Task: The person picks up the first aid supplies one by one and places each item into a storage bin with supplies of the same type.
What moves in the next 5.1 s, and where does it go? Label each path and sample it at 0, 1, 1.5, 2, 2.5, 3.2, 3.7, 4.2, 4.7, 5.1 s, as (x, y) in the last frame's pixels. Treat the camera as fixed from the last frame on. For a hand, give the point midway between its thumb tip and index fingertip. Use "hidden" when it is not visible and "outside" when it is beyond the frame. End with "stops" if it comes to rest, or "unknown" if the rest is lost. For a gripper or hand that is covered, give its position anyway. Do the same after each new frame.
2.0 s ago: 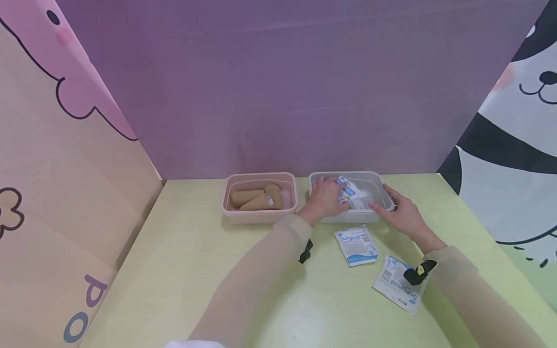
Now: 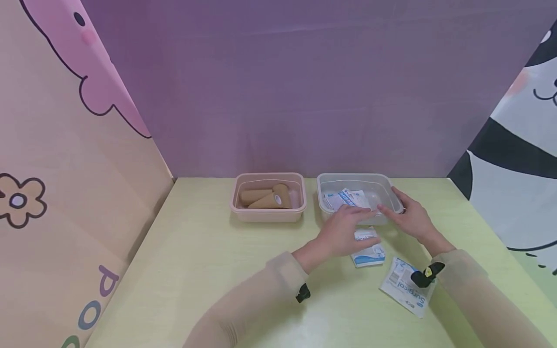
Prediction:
white and blue surgical packet: (366, 248) (366, 248) (367, 247) (367, 248) (367, 251) (372, 229) (358, 202) (351, 193) stops
left hand: (385, 224) (384, 247) (381, 250) (376, 253) (375, 254) (377, 232) (365, 207) (359, 195) stops

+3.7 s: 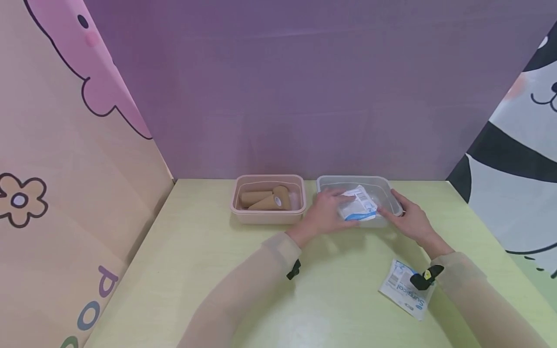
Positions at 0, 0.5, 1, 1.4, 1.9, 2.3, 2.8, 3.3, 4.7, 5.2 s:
white and blue surgical packet: (358, 204) (351, 195) (353, 195) (352, 196) (353, 196) (350, 199) stops
left hand: (364, 209) (358, 197) (360, 197) (359, 196) (362, 196) (363, 195) (366, 193) (372, 191) (398, 226) (403, 233)

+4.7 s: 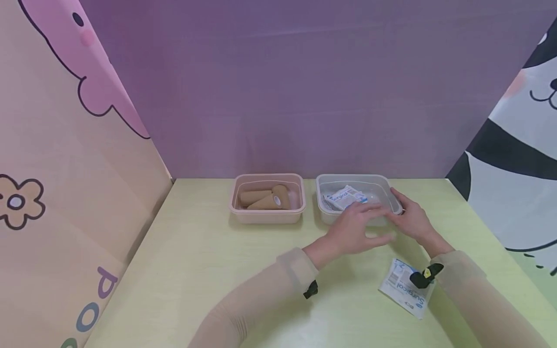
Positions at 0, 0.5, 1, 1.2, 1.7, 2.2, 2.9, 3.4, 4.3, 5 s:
white and blue surgical packet: (406, 287) (406, 287) (406, 287) (406, 287) (406, 287) (406, 287) (406, 287) (410, 291) (396, 286) (383, 250)
left hand: (397, 224) (402, 232) (405, 238) (407, 240) (409, 248) (411, 262) (416, 283) (414, 285) (398, 280) (386, 247)

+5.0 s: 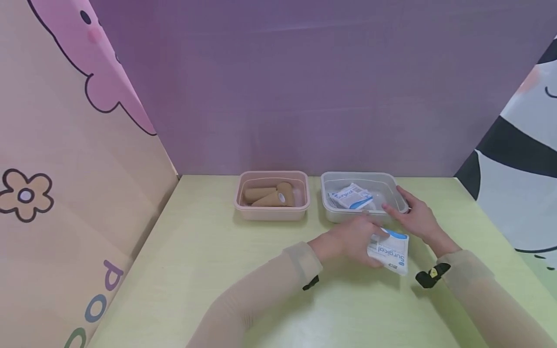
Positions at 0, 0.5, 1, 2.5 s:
white and blue surgical packet: (388, 249) (374, 206) (362, 191) (355, 192)
left hand: (391, 247) (378, 207) (367, 194) (362, 194)

